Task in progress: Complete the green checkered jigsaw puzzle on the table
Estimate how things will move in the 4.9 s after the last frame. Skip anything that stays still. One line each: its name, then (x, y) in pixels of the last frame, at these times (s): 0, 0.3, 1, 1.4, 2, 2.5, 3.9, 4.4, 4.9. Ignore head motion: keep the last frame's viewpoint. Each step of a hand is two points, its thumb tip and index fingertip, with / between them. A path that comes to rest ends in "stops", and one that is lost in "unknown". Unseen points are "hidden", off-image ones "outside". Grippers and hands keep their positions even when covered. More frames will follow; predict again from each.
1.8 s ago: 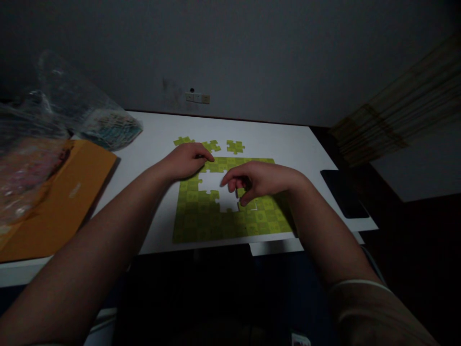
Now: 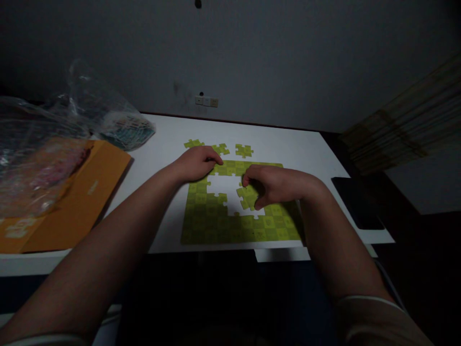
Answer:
green jigsaw piece: (248, 198) (250, 187) (249, 156) (260, 147) (261, 147) (280, 147) hidden (277, 152) (277, 152)
green jigsaw piece: (244, 151) (244, 151) (244, 151) (244, 151) (244, 151) (244, 151) (251, 149) (252, 200) (255, 203)
green jigsaw piece: (193, 144) (193, 144) (193, 144) (199, 146) (198, 146) (199, 146) (201, 148) stops
left hand: (211, 164)/(222, 165) (212, 163)/(222, 165) (212, 164)/(222, 165) (197, 145)/(204, 142) (198, 151)/(199, 142) (198, 150)/(200, 141) (196, 148)/(199, 142) (199, 150)/(201, 143) (201, 151)/(202, 144)
right hand: (256, 209)/(244, 187) (251, 194)/(251, 181) (251, 160)/(253, 152) (264, 147)/(262, 141) (266, 146)/(262, 142) (285, 143)/(282, 140) (250, 155)/(246, 138) (252, 192)/(248, 190) (255, 198)/(248, 196)

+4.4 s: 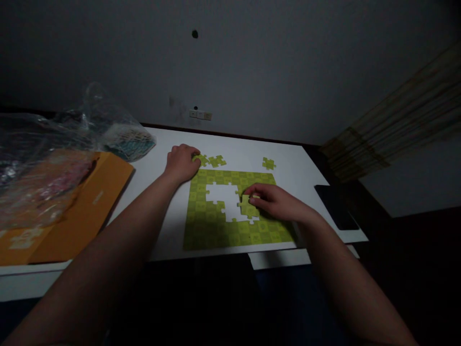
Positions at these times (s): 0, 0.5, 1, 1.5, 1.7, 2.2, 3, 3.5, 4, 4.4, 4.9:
right hand: (249, 199)/(245, 197) (252, 204)/(245, 202) (254, 219)/(244, 205) (302, 197)/(308, 191) (304, 199)/(315, 193) (247, 223)/(240, 211) (253, 222)/(244, 214) (250, 222)/(241, 217) (257, 233)/(252, 203) (264, 169)/(265, 165) (266, 171)/(268, 158)

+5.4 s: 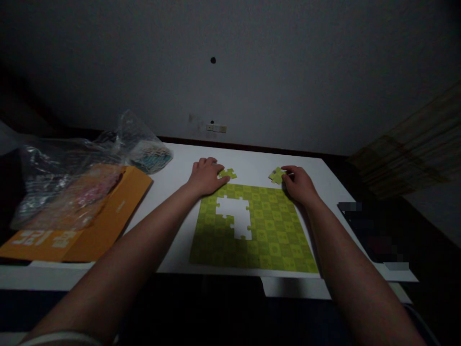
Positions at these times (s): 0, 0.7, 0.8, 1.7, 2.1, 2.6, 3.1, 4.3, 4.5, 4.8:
green jigsaw piece: (228, 174) (236, 218) (237, 219) (242, 226) (241, 228) (241, 227) (242, 214) (241, 205) stops
left hand: (228, 177)/(223, 170) (245, 213)/(243, 210) (245, 218)/(243, 215) (239, 225)/(244, 228) (243, 229)/(244, 226) (242, 229)/(244, 227) (245, 216)/(248, 210) (244, 211)/(243, 199) (246, 218)/(246, 201) (245, 222)/(247, 203)

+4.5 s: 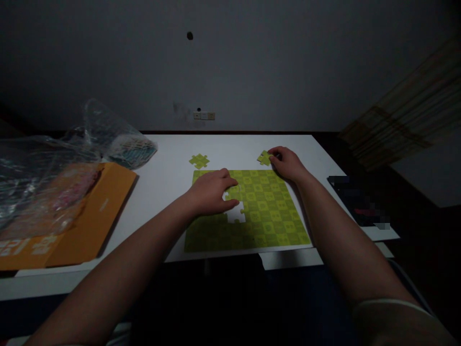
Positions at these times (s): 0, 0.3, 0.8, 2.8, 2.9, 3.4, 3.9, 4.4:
green jigsaw piece: (264, 158) (264, 158) (265, 158) hidden (257, 165) (263, 158) stops
green jigsaw piece: (233, 191) (233, 192) (234, 192) (236, 193) (236, 193) (238, 193) (242, 164) (244, 159)
green jigsaw piece: (199, 161) (199, 161) (199, 161) (199, 162) (199, 162) (200, 157) (213, 169) (222, 175)
left hand: (237, 202)/(237, 185) (237, 206)/(238, 188) (239, 203)/(239, 186) (200, 169)/(194, 158) (201, 170)/(196, 161) (202, 162)/(197, 149) (214, 163)/(213, 165) (221, 176)/(225, 165)

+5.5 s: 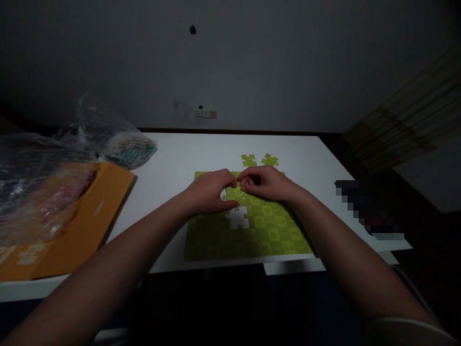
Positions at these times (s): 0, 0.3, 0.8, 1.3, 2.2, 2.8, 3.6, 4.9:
green jigsaw piece: (233, 195) (234, 196) (235, 198) (237, 213) (217, 174) (227, 180) (218, 194) (216, 200)
left hand: (236, 204)/(236, 190) (237, 204)/(241, 192) (237, 210)/(241, 190) (247, 212)/(244, 205) (218, 169)/(208, 165) (223, 183)/(228, 169) (215, 172)/(218, 174) (214, 173)/(219, 174)
right hand: (242, 189)/(238, 183) (243, 189)/(238, 183) (242, 186)/(238, 183) (242, 185)/(239, 183) (243, 181)/(239, 181) (237, 179)/(233, 171) (223, 187)/(219, 185) (219, 203)/(211, 196)

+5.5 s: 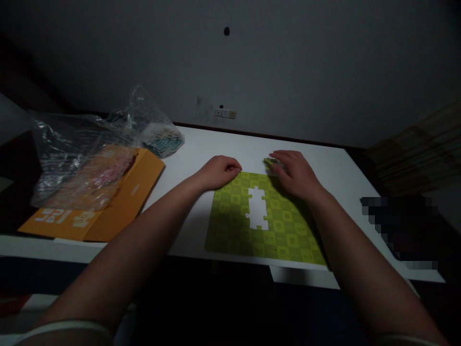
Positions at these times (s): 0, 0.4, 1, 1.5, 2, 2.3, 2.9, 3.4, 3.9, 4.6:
green jigsaw piece: (270, 164) (271, 165) (261, 187) (256, 209) (259, 195) (258, 195) (259, 196) (257, 195) (257, 196) (255, 202)
left hand: (238, 172)/(241, 174) (239, 173)/(241, 175) (239, 173)/(240, 174) (239, 173)/(241, 175) (239, 173)/(241, 176) (240, 173)/(241, 175) (240, 173)/(241, 175) (248, 190)/(250, 184) (251, 198)/(254, 189) (242, 182)/(249, 186)
right hand: (269, 169)/(263, 161) (269, 169)/(267, 159) (261, 190)/(254, 178) (258, 217)/(247, 202) (260, 198)/(251, 184) (260, 196)/(251, 182) (259, 198)/(254, 194) (257, 197)/(253, 189) (257, 202)/(254, 190) (263, 207)/(252, 194)

